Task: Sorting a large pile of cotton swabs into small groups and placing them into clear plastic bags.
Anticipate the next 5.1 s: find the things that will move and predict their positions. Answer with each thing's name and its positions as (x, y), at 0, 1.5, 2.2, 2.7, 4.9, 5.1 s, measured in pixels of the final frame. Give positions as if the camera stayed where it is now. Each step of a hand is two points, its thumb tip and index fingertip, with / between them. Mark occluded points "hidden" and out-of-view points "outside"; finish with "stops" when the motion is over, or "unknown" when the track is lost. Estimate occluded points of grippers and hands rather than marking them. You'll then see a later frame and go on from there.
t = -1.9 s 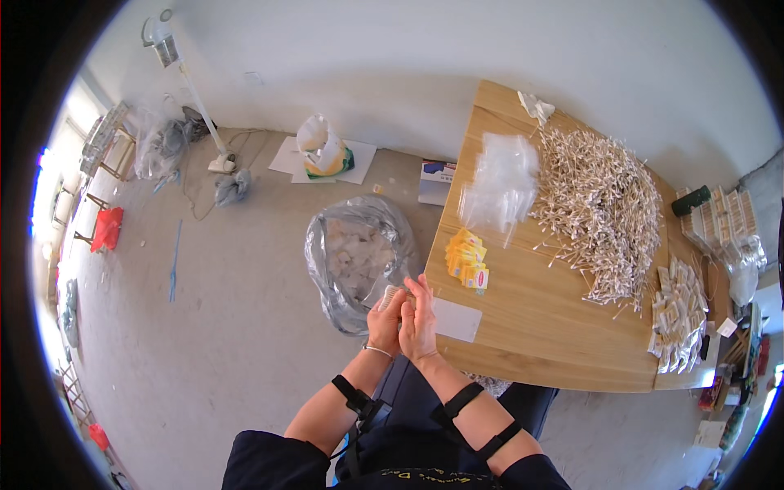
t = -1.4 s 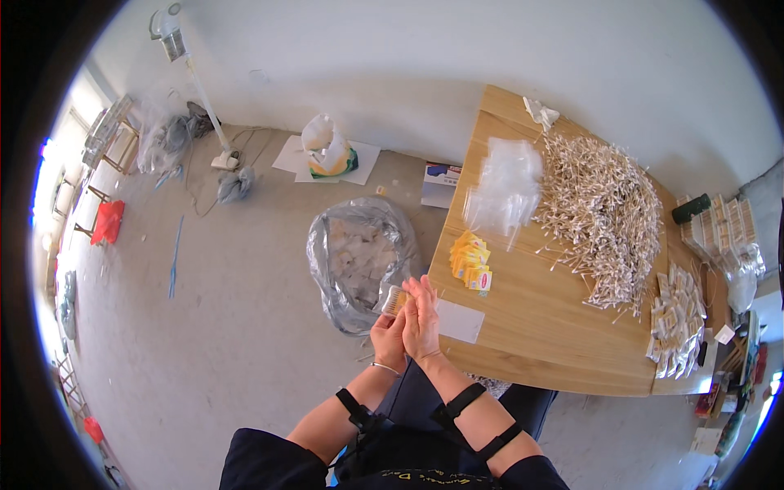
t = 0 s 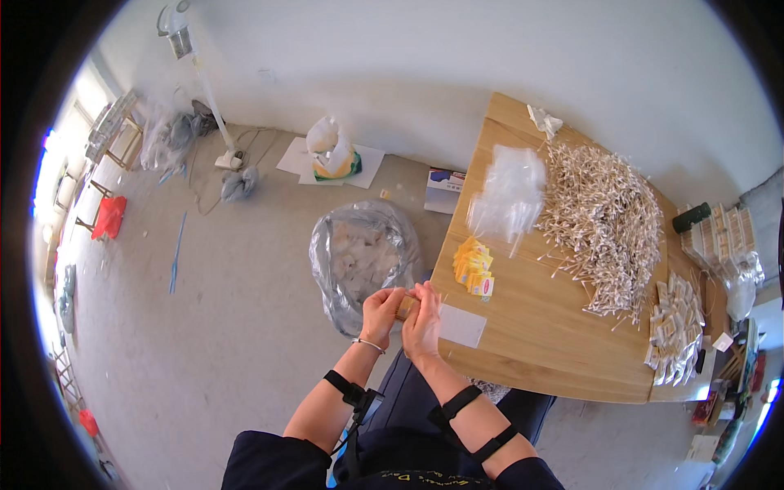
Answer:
small clear bag of cotton swabs: (407, 307) (397, 305) (405, 302) (370, 297) (502, 391) (505, 398)
left hand: (401, 290)/(404, 292) (403, 306)/(405, 299) (410, 291)/(409, 296) (368, 277)/(366, 285) (507, 407)/(515, 396) (501, 411)/(509, 401)
right hand: (415, 302)/(416, 285) (415, 297)/(416, 285) (414, 300)/(424, 280) (385, 297)/(414, 272) (518, 402)/(523, 403) (522, 412)/(529, 413)

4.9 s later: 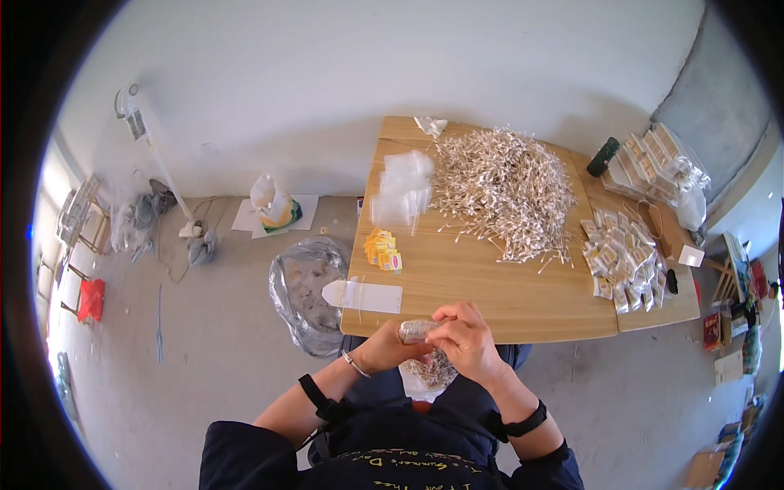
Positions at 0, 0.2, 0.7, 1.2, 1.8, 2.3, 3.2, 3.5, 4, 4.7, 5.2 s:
small clear bag of cotton swabs: (416, 332) (421, 337) (427, 336) (430, 322) (428, 324) (429, 324) (436, 323) stops
left hand: (431, 349)/(437, 340) (428, 356)/(434, 346) (435, 356)/(440, 341) (432, 321)/(433, 316) (423, 321)/(423, 316) (419, 328)/(428, 319) (430, 318)/(428, 315) (428, 317)/(429, 316) (433, 326)/(435, 316) (427, 326)/(437, 319) (427, 329)/(440, 319)
right hand: (433, 338)/(434, 334) (437, 344)/(441, 341) (436, 342)/(435, 330) (441, 321)/(440, 319) (435, 321)/(435, 319) (443, 327)/(437, 317) (441, 319)/(444, 318) (441, 317)/(443, 318) (442, 323)/(444, 317) (449, 327)/(445, 317) (450, 330)/(445, 317)

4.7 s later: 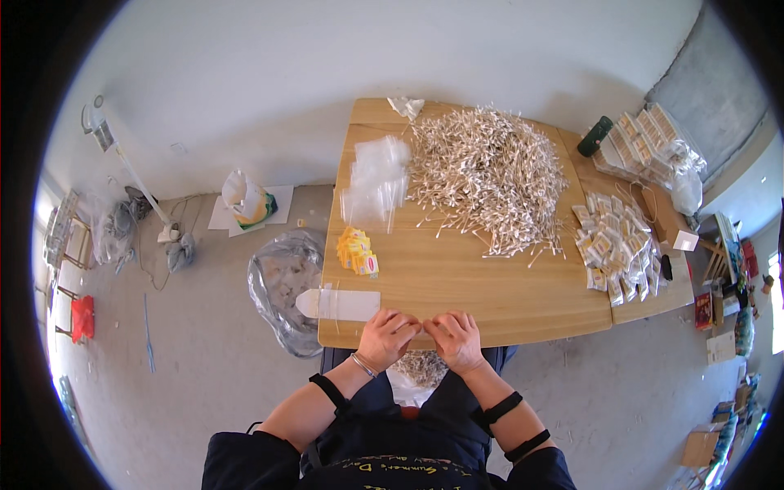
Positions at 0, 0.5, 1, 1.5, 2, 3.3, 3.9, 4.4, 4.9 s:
left hand: (410, 333)/(419, 326) (410, 336)/(423, 327) (420, 328)/(413, 326) (415, 325)/(412, 327) (420, 321)/(418, 322) (416, 337)/(423, 325) (424, 323)/(418, 324) (420, 331)/(419, 331) (414, 315)/(415, 307)
right hand: (433, 333)/(428, 323) (435, 336)/(428, 323) (429, 326)/(432, 322) (427, 325)/(426, 326) (430, 321)/(432, 321) (437, 341)/(432, 327) (430, 325)/(436, 322) (428, 332)/(432, 331) (439, 313)/(439, 314)

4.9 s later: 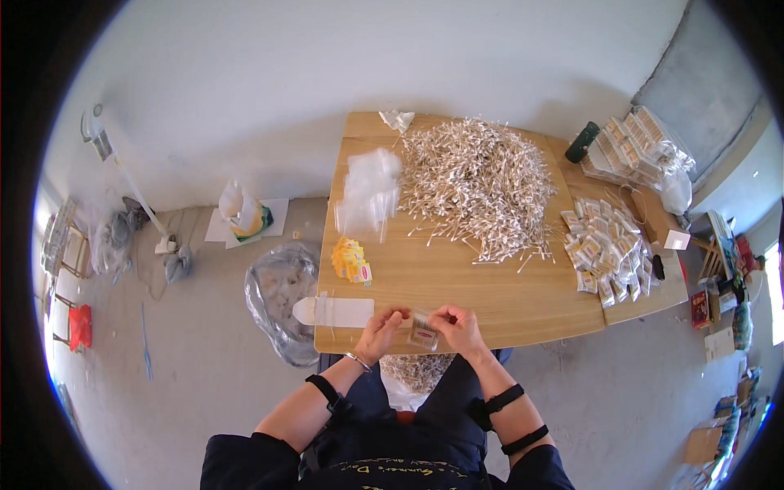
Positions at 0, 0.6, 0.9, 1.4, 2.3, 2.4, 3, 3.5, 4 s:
small clear bag of cotton swabs: (424, 331) (434, 358) (433, 368) (433, 366) (425, 339) (425, 330) (425, 341) stops
left hand: (406, 322)/(407, 314) (428, 366)/(439, 349) (443, 386)/(449, 366) (443, 382)/(448, 358) (412, 364)/(410, 326) (411, 352)/(403, 318) (420, 344)/(419, 334) (421, 339)/(421, 340) (420, 339)/(421, 334)
right hand: (431, 319)/(431, 320) (432, 334)/(425, 335) (426, 339)/(412, 338) (428, 340)/(413, 337) (432, 320)/(430, 323) (429, 325)/(429, 323) (431, 346)/(431, 333) (433, 341)/(432, 341) (426, 343)/(428, 332)

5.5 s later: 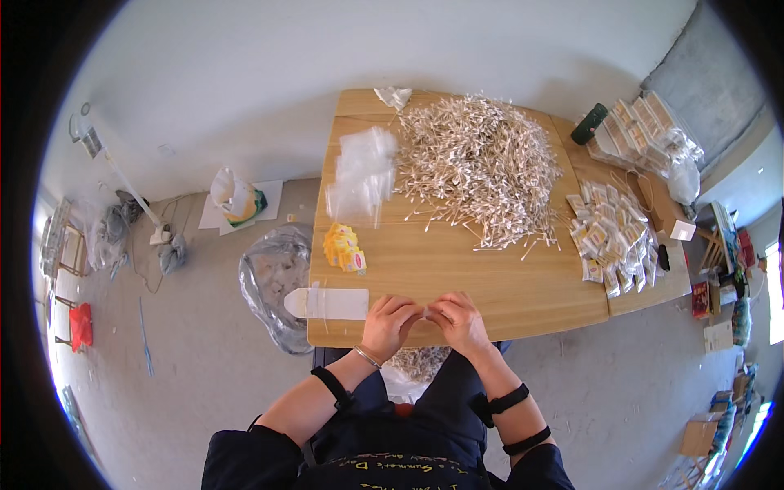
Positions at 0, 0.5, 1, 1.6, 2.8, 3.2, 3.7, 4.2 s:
small clear bag of cotton swabs: (424, 315) (426, 317) (420, 317) (427, 320) (449, 322) (448, 337) (438, 348) (439, 334)
left hand: (418, 317)/(419, 310) (414, 322)/(422, 314) (420, 321)/(422, 309) (421, 313)/(421, 314) (427, 334)/(424, 303) (444, 355)/(447, 335) (454, 364)/(456, 344) (432, 347)/(434, 321)
right hand: (431, 316)/(432, 309) (440, 322)/(433, 312) (436, 320)/(432, 310) (433, 316)/(433, 317) (459, 298)/(452, 299) (442, 322)/(436, 320) (439, 319)/(422, 319) (438, 312)/(432, 316)

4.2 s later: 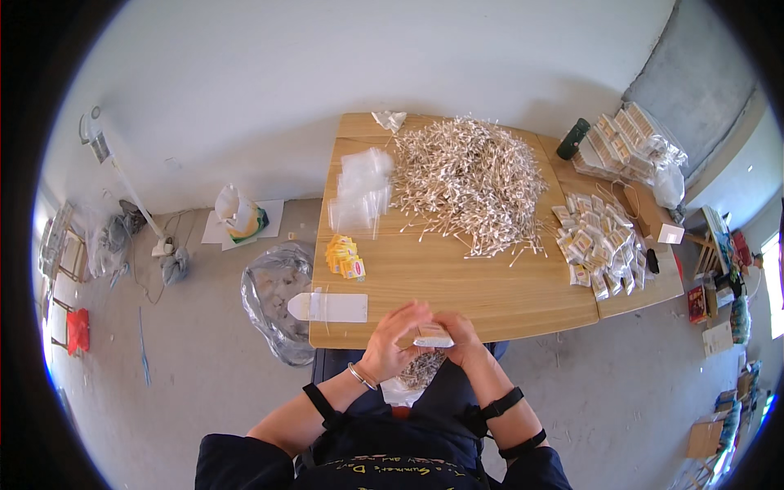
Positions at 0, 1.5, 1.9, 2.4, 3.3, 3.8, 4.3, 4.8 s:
small clear bag of cotton swabs: (432, 336) (421, 334) (419, 335) (414, 329) (417, 333) (416, 333) (434, 328) (431, 351)
left hand: (426, 344)/(427, 318) (415, 337)/(415, 331) (404, 342)/(415, 333) (414, 335)/(413, 322) (416, 330)/(414, 331) (402, 337)/(413, 328) (398, 335)/(401, 310) (434, 368)/(438, 349)
right hand: (432, 314)/(426, 319) (425, 338)/(422, 329) (434, 340)/(426, 328) (426, 334)/(424, 324) (423, 329)/(423, 329) (431, 336)/(423, 326) (449, 314)/(443, 318) (430, 344)/(423, 345)

